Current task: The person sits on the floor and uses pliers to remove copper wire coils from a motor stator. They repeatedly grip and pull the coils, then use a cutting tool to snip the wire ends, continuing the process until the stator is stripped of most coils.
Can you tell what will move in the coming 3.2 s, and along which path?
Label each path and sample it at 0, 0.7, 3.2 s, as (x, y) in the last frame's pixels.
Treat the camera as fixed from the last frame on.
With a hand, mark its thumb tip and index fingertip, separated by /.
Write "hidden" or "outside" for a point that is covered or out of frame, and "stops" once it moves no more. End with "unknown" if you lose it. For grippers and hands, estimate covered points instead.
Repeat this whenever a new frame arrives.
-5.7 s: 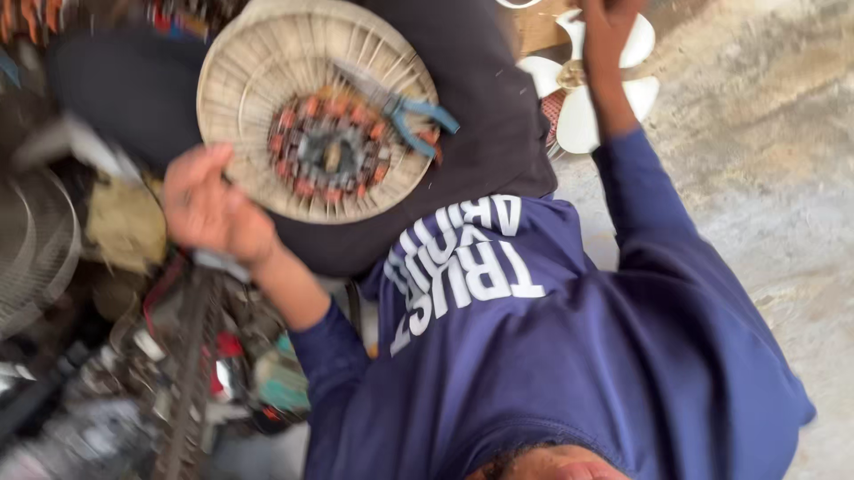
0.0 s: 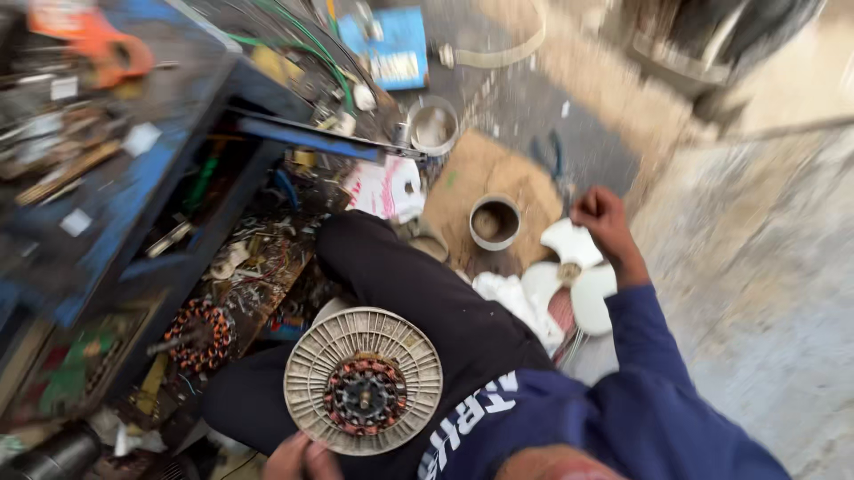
blue-handled pliers: hidden (344, 470) (362, 366)
motor stator with copper coils: (364, 395) (364, 395) (326, 295)
round cream plastic fan grille: (363, 380) (246, 448) (298, 332)
left hand: (299, 428)/(282, 429) outside (282, 298)/(282, 294)
right hand: (570, 217)/(596, 213) (412, 453)/(408, 418) (401, 397)/(382, 375)

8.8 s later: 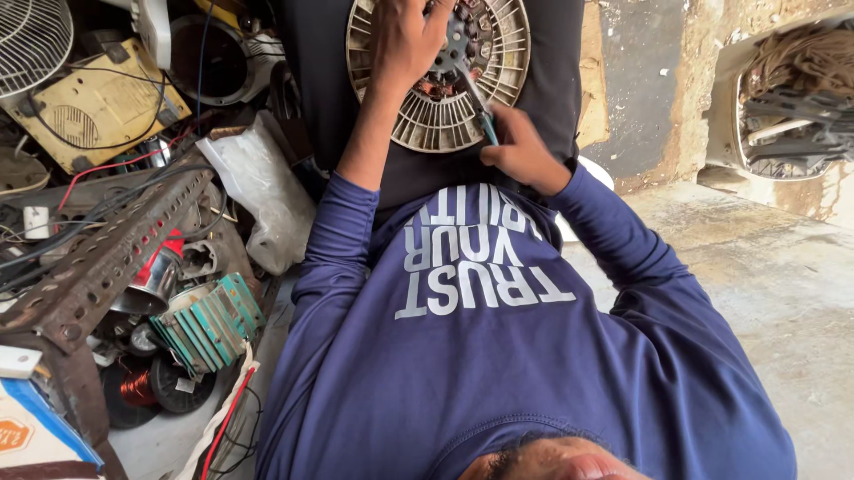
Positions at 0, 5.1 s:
blue-handled pliers: (479, 107) (460, 135)
motor stator with copper coils: (447, 47) (437, 78)
round cream plastic fan grille: (438, 60) (429, 87)
left hand: outside (420, 32)/(420, 36)
right hand: (486, 153)/(486, 121) (467, 157)/(476, 136)

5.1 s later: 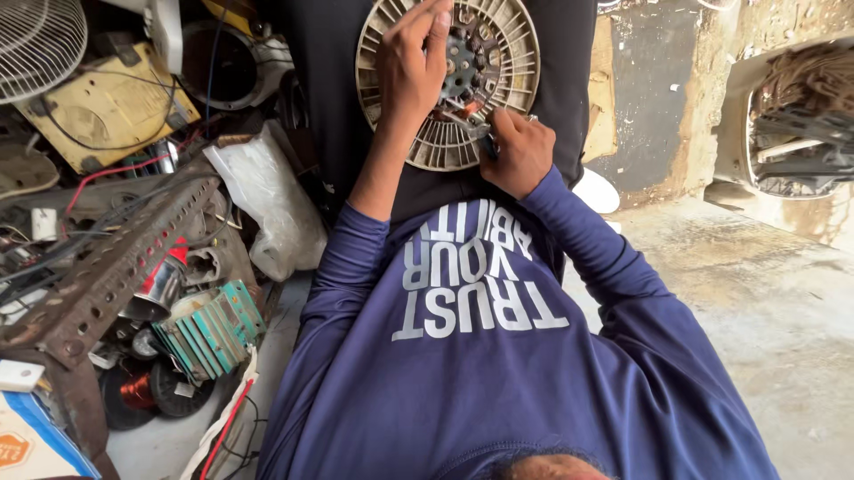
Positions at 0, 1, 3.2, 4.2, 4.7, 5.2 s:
blue-handled pliers: (478, 125) (600, 112) (513, 103) (492, 122) (475, 97) (630, 94)
motor stator with copper coils: (456, 67) (440, 41) hidden hidden hidden (455, 60)
round cream plastic fan grille: (447, 77) (441, 52) hidden hidden hidden (442, 55)
small copper wire coil: hidden hidden hidden hidden (476, 83) (623, 75)
left hand: (439, 17)/(438, 20) (514, 56)/(507, 45) unknown
right hand: (484, 149)/(495, 127) (601, 113)/(592, 116) (527, 143)/(547, 102) (491, 170)/(492, 125) (497, 119)/(495, 97) (616, 141)/(614, 113)

